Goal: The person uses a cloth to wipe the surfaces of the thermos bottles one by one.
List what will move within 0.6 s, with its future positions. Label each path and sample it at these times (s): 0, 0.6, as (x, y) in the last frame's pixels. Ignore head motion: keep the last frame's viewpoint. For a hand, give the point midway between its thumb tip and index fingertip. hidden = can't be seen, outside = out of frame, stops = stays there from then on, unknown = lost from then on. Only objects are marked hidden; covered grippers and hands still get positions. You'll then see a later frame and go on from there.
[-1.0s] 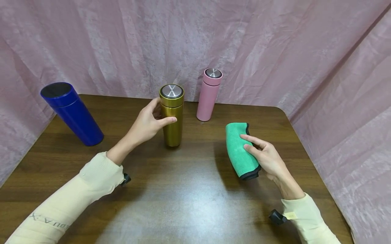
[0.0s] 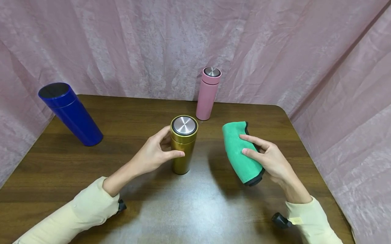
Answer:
green cloth with black trim: (242, 153) (225, 147)
right hand: (238, 142) (221, 134)

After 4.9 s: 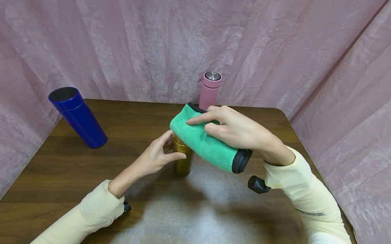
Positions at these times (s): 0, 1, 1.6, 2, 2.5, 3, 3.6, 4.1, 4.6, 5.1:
green cloth with black trim: (210, 139) (213, 120) (208, 133) (207, 149) (204, 166) (207, 162) (208, 137) (204, 142) (200, 159) (201, 167)
right hand: (197, 124) (204, 108) (202, 123) (198, 137) (196, 152) (196, 147) (205, 123) (203, 133) (195, 149) (191, 154)

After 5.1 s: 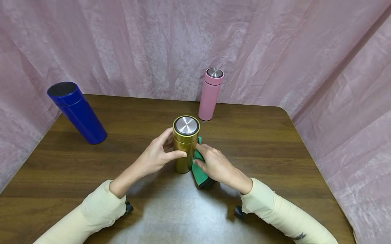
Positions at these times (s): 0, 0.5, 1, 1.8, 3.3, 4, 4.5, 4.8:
gold thermos bottle: (185, 144) (182, 138) (181, 135) (180, 134) (181, 134) (179, 133) (176, 131) (175, 130)
green cloth with black trim: (201, 166) (218, 146) (208, 129) (199, 150) (215, 146) (198, 136) (196, 152) (195, 161)
left hand: (183, 141) (181, 130) (180, 125) (179, 124) (181, 126) (179, 124) (175, 121) (173, 120)
right hand: (191, 152) (216, 133) (212, 122) (198, 143) (208, 129) (200, 128) (194, 143) (192, 153)

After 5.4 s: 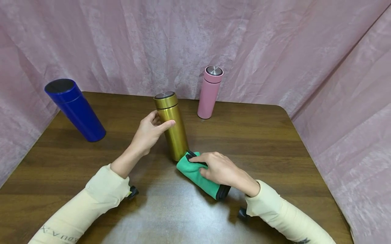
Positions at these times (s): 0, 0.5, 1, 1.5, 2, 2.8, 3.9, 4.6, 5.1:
gold thermos bottle: (172, 127) (161, 116) (163, 117) (163, 118) (162, 119) (163, 119) (162, 123) (159, 123) (145, 129)
green cloth with black trim: (202, 176) (210, 164) (203, 152) (198, 139) (206, 131) (195, 152) (205, 138) (199, 164) (194, 176)
left hand: (170, 116) (154, 108) (150, 107) (150, 109) (147, 109) (148, 111) (147, 113) (141, 115) (135, 119)
right hand: (194, 164) (208, 151) (205, 148) (205, 139) (212, 126) (199, 149) (209, 130) (198, 154) (192, 166)

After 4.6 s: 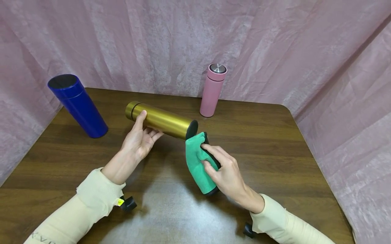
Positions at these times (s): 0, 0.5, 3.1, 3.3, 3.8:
gold thermos bottle: (162, 121) (148, 126) (64, 127) stops
green cloth with black trim: (201, 163) (196, 174) (224, 156) (225, 155) (233, 154)
left hand: (144, 112) (138, 116) (43, 122) (83, 117) (160, 93)
right hand: (201, 153) (194, 164) (223, 146) (225, 145) (233, 143)

